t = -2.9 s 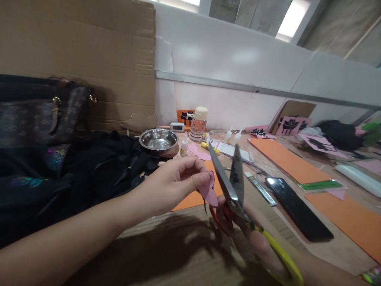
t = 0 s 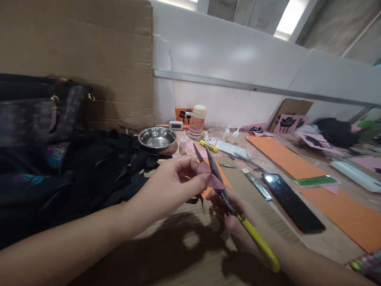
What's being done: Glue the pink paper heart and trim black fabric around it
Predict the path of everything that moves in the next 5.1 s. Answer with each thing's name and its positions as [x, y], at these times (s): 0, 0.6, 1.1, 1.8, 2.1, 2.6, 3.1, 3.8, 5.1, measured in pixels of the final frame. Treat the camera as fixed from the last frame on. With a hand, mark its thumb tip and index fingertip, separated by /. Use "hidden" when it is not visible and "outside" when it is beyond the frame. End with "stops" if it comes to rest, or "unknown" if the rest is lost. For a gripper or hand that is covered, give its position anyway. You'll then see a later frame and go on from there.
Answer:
pink paper heart: [209, 176] [210, 176] [210, 175] [210, 172] [202, 157] [168, 131] [172, 134] [178, 120] [120, 99]
large scissors with yellow and red handles: [223, 196] [223, 196] [224, 196] [228, 190] [234, 177] [223, 79] [227, 93] [226, 102] [153, 138]
left hand: [215, 176]/[207, 182] [216, 173]/[208, 183] [216, 174]/[209, 182] [215, 172]/[204, 177] [208, 158]/[206, 161] [165, 141]/[171, 145] [166, 142]/[176, 145] [183, 129]/[178, 134] [122, 105]/[113, 107]
right hand: [221, 220]/[207, 200] [221, 220]/[207, 199] [222, 218]/[207, 201] [229, 206]/[212, 195] [224, 185]/[217, 176] [168, 126]/[181, 95] [187, 131]/[192, 100] [178, 132]/[189, 109] [128, 172]/[140, 150]

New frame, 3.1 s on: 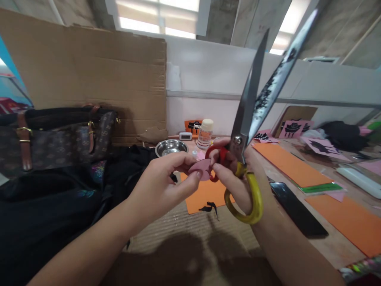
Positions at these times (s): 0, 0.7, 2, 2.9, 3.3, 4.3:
pink paper heart: [201, 168] [204, 158] [169, 149] [172, 151] [175, 151] [175, 149]
large scissors with yellow and red handles: [239, 144] [238, 150] [188, 171] [191, 172] stops
left hand: [197, 173]/[205, 177] [209, 166]/[204, 167] [171, 153]/[165, 155] [174, 153]/[169, 158] [174, 157]/[175, 161] [174, 152]/[181, 162]
right hand: [211, 165]/[215, 147] [205, 167]/[212, 152] [182, 200]/[176, 177] [184, 196]/[178, 177] [185, 193]/[176, 175] [188, 199]/[180, 180]

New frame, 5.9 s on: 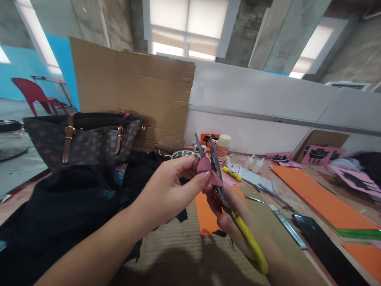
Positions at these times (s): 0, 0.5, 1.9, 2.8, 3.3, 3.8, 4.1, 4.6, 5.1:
pink paper heart: [207, 170] [209, 169] [225, 179] [203, 170] [204, 172] [204, 172] [205, 172] [210, 172] [212, 170]
large scissors with yellow and red handles: [218, 190] [219, 189] [259, 182] [217, 195] [218, 196] [218, 194] [218, 194] [223, 196] [223, 193]
left hand: [216, 173]/[212, 182] [217, 173]/[215, 180] [227, 180]/[224, 179] [203, 169]/[192, 173] [204, 173]/[193, 175] [207, 172]/[194, 175] [208, 170]/[194, 174] [213, 175]/[204, 181] [217, 177]/[211, 181]
right hand: [216, 215]/[200, 190] [218, 213]/[202, 196] [232, 192]/[234, 178] [217, 227]/[200, 196] [215, 226]/[200, 198] [212, 226]/[201, 196] [214, 224]/[201, 196] [220, 224]/[203, 199] [222, 219]/[208, 206]

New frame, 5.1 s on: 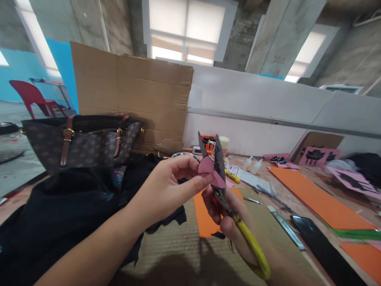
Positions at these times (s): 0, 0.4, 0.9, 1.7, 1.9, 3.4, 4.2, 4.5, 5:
pink paper heart: [210, 171] [211, 171] [212, 171] [213, 172] [220, 187] [216, 182] [216, 195] [218, 210] [212, 180]
large scissors with yellow and red handles: [220, 194] [221, 195] [221, 194] [229, 188] [251, 178] [257, 182] [254, 180] [248, 186] [227, 198]
left hand: [215, 177]/[209, 182] [216, 177]/[211, 182] [219, 177]/[213, 181] [221, 177]/[211, 180] [226, 195]/[220, 201] [225, 189]/[221, 190] [220, 198]/[217, 205] [225, 199]/[223, 212] [216, 169]/[208, 177]
right hand: [220, 218]/[207, 207] [220, 217]/[207, 207] [221, 215]/[207, 206] [231, 205]/[211, 190] [225, 196]/[225, 178] [224, 193]/[232, 181] [224, 194]/[230, 178] [223, 194]/[227, 180] [228, 219]/[206, 194]

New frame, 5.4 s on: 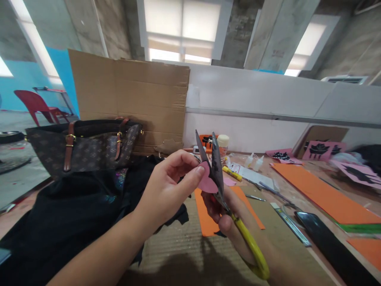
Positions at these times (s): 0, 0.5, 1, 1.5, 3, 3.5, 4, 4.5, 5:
pink paper heart: [207, 179] [215, 208] [211, 187] [203, 170] [191, 164] stops
large scissors with yellow and red handles: [220, 195] [247, 182] [250, 181] [252, 175] hidden hidden hidden [215, 193] [227, 186]
left hand: [206, 167]/[199, 174] [222, 199]/[217, 206] [229, 197]/[224, 190] [215, 176]/[217, 177] [203, 165]/[203, 165] [202, 167]/[203, 165] stops
right hand: [218, 220]/[200, 195] [219, 196]/[224, 180] [220, 193]/[227, 180] [238, 195]/[229, 178] unknown

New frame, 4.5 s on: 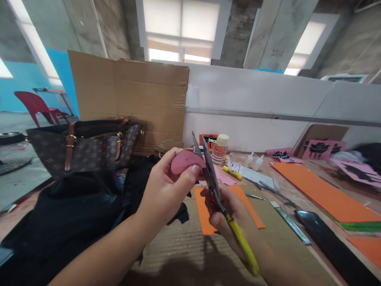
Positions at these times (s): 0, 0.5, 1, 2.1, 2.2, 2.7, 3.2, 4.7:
pink paper heart: [188, 161] [189, 162] [217, 185] [192, 162] [192, 162] [194, 164] [195, 164] [190, 162]
large scissors with yellow and red handles: [215, 192] [226, 184] [255, 178] [215, 191] stops
left hand: [199, 164]/[200, 164] [201, 164]/[201, 166] [229, 193]/[230, 190] [196, 165]/[194, 169] [196, 165]/[194, 169] [197, 170]/[197, 171] [198, 169]/[198, 170] [194, 165]/[195, 169]
right hand: [205, 220]/[198, 196] [221, 206]/[208, 190] [225, 189]/[233, 175] [210, 216]/[199, 194] [211, 216]/[199, 197] [209, 214]/[200, 195] [208, 211]/[200, 194] [211, 215]/[198, 199]

